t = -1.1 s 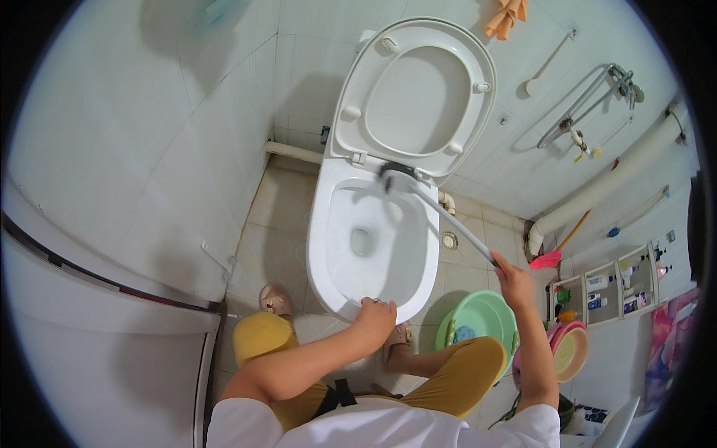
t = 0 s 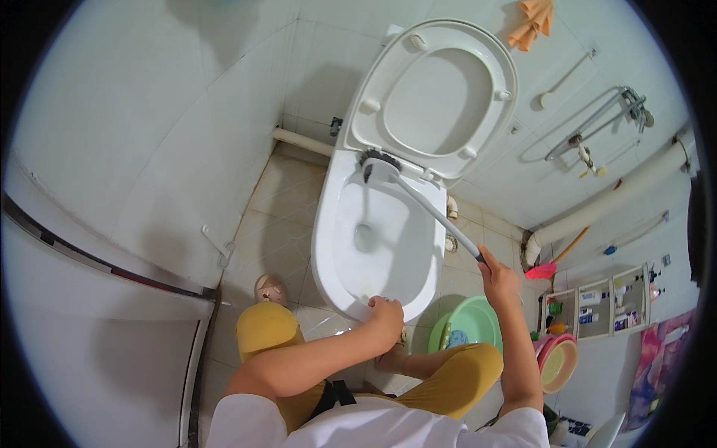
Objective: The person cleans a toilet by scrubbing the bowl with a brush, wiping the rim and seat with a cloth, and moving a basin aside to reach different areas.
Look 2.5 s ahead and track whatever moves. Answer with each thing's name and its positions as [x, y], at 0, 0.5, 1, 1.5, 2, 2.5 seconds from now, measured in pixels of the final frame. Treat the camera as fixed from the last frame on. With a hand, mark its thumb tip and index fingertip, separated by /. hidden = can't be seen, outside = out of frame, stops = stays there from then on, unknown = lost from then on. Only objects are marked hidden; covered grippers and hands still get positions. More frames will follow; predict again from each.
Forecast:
long-handled white toilet brush: [429, 208] [412, 208] [412, 208] [374, 217] [370, 206] [375, 205]
left hand: [380, 330]/[390, 308] [380, 334]/[396, 302] [382, 331]/[393, 306] [407, 253]/[387, 256] [395, 245]/[375, 246] [400, 243]/[381, 243]
right hand: [479, 264]/[480, 246] [462, 263]/[461, 255] [459, 267]/[459, 259] [414, 303]/[413, 278] [397, 293]/[399, 265] [401, 293]/[404, 265]

